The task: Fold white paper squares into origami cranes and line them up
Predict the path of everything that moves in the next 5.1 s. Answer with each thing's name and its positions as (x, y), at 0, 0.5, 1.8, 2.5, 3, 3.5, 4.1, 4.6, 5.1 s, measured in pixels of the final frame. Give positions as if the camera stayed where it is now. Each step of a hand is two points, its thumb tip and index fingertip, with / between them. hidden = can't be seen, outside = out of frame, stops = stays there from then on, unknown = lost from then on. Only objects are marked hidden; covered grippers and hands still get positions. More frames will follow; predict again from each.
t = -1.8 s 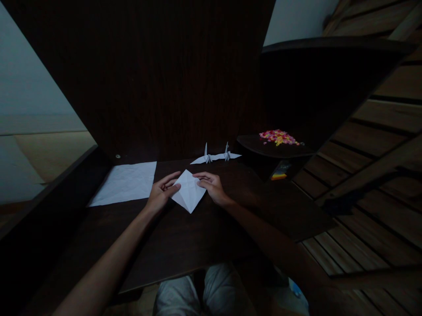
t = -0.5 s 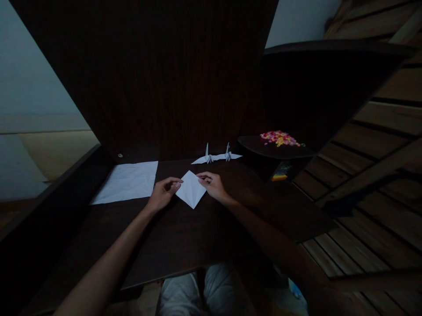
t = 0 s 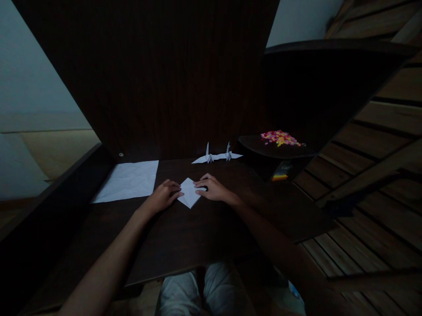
left hand: (183, 195)/(184, 192) (184, 201)/(183, 194) (185, 202)/(184, 190) (180, 192)/(185, 182) (180, 185)/(181, 178) (179, 185)/(179, 180) (179, 186)/(179, 182) (173, 181)/(179, 177) (175, 184)/(179, 177)
right hand: (196, 193)/(192, 187) (196, 200)/(192, 191) (198, 189)/(193, 187) (199, 189)/(191, 184) (195, 184)/(192, 175) (196, 185)/(193, 176) (192, 190)/(188, 186) (190, 191)/(187, 186) (189, 192)/(187, 186)

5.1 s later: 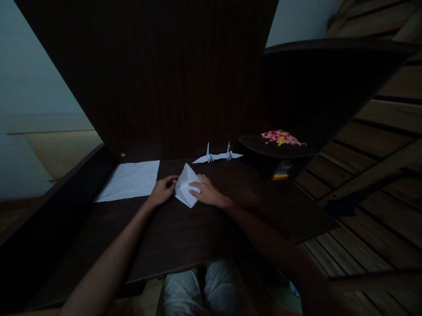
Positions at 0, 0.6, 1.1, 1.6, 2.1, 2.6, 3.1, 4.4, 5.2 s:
partly folded white origami paper: (188, 186) (189, 186) (189, 186) (189, 186) (190, 188) (190, 190) (190, 192) (189, 198) (187, 189)
left hand: (176, 184)/(180, 177) (179, 185)/(182, 178) (182, 187)/(183, 186) (186, 191)/(186, 184) (188, 193)/(187, 179) (188, 194)/(186, 182) (190, 197)/(187, 181) (189, 199)/(193, 189) (182, 194)/(188, 186)
right hand: (189, 192)/(188, 186) (189, 192)/(186, 182) (190, 192)/(188, 183) (189, 194)/(187, 182) (190, 197)/(187, 178) (196, 186)/(193, 184) (193, 195)/(189, 187) (195, 187)/(192, 180) (192, 195)/(189, 183)

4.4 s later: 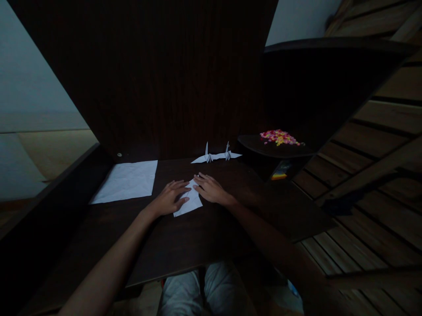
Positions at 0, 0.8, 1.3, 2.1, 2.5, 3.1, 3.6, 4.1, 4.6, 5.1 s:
partly folded white origami paper: (188, 198) (185, 189) (184, 189) (185, 189) (186, 189) (183, 171) (180, 173) (187, 180) (188, 186) (188, 188)
left hand: (188, 199)/(191, 190) (181, 194)/(186, 186) (187, 204)/(186, 185) (180, 200)/(186, 180) (178, 201)/(187, 177) (175, 183)/(179, 179) (178, 178)/(176, 172) (181, 179)/(181, 179) (180, 186)/(178, 181) (181, 190)/(184, 187)
right hand: (194, 187)/(190, 180) (191, 196)/(187, 183) (191, 192)/(187, 183) (195, 185)/(189, 181) (197, 182)/(190, 178) (201, 175)/(197, 164) (193, 181)/(195, 168) (195, 181)/(195, 172) (196, 183)/(195, 177) (196, 187)/(191, 185)

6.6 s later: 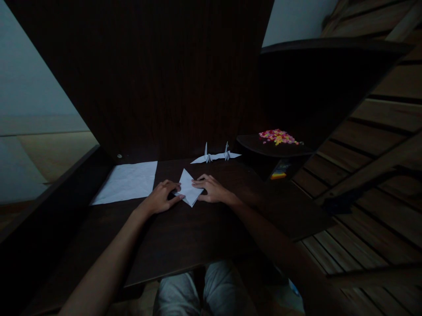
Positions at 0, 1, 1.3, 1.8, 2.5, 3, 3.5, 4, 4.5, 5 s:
left hand: (184, 196)/(182, 192) (177, 192)/(181, 182) (177, 187)/(178, 180) (175, 186)/(176, 184) (176, 187)/(176, 177) (177, 187)/(177, 177) (171, 186)/(176, 178) (175, 188)/(177, 180) (178, 189)/(178, 180) (180, 191)/(178, 181)
right hand: (197, 199)/(190, 186) (192, 194)/(188, 182) (191, 195)/(188, 177) (191, 192)/(186, 175) (192, 194)/(186, 187) (188, 195)/(185, 188) stops

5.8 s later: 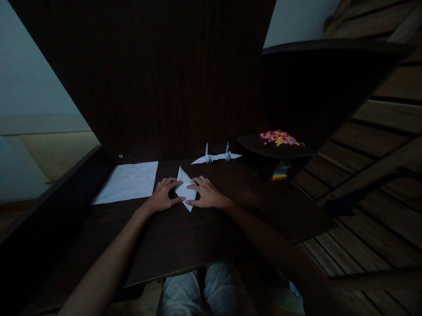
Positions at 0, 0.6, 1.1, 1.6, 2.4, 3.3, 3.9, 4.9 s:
left hand: (184, 198)/(184, 184) (184, 199)/(184, 190) (184, 200)/(184, 190) (184, 200)/(185, 190) (185, 200)/(186, 189) (186, 201)/(195, 191) (186, 200)/(195, 192) (190, 200)/(190, 189)
right hand: (187, 204)/(186, 188) (200, 183)/(194, 175) (198, 185)/(193, 185) (198, 186)/(193, 184) (194, 186)/(192, 186) (195, 182)/(194, 186) (194, 182)/(194, 186) (190, 194)/(185, 185)

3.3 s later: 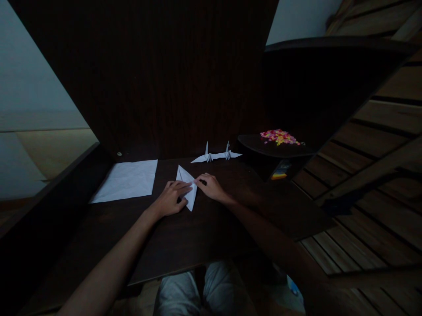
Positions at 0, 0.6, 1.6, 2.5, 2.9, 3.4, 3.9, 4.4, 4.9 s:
left hand: (186, 200)/(195, 190) (186, 199)/(194, 190) (190, 199)/(190, 188) (187, 215)/(195, 194) (186, 219)/(194, 195) (187, 197)/(187, 190) (187, 197)/(190, 190) (187, 190)/(187, 183) (184, 188)/(187, 180)
right hand: (195, 181)/(194, 185) (194, 181)/(193, 185) (190, 193)/(184, 184) (191, 189)/(188, 179) (193, 184)/(191, 174) (198, 184)/(199, 181) (194, 188)/(195, 189) (194, 187)/(188, 181) (194, 187)/(189, 180)

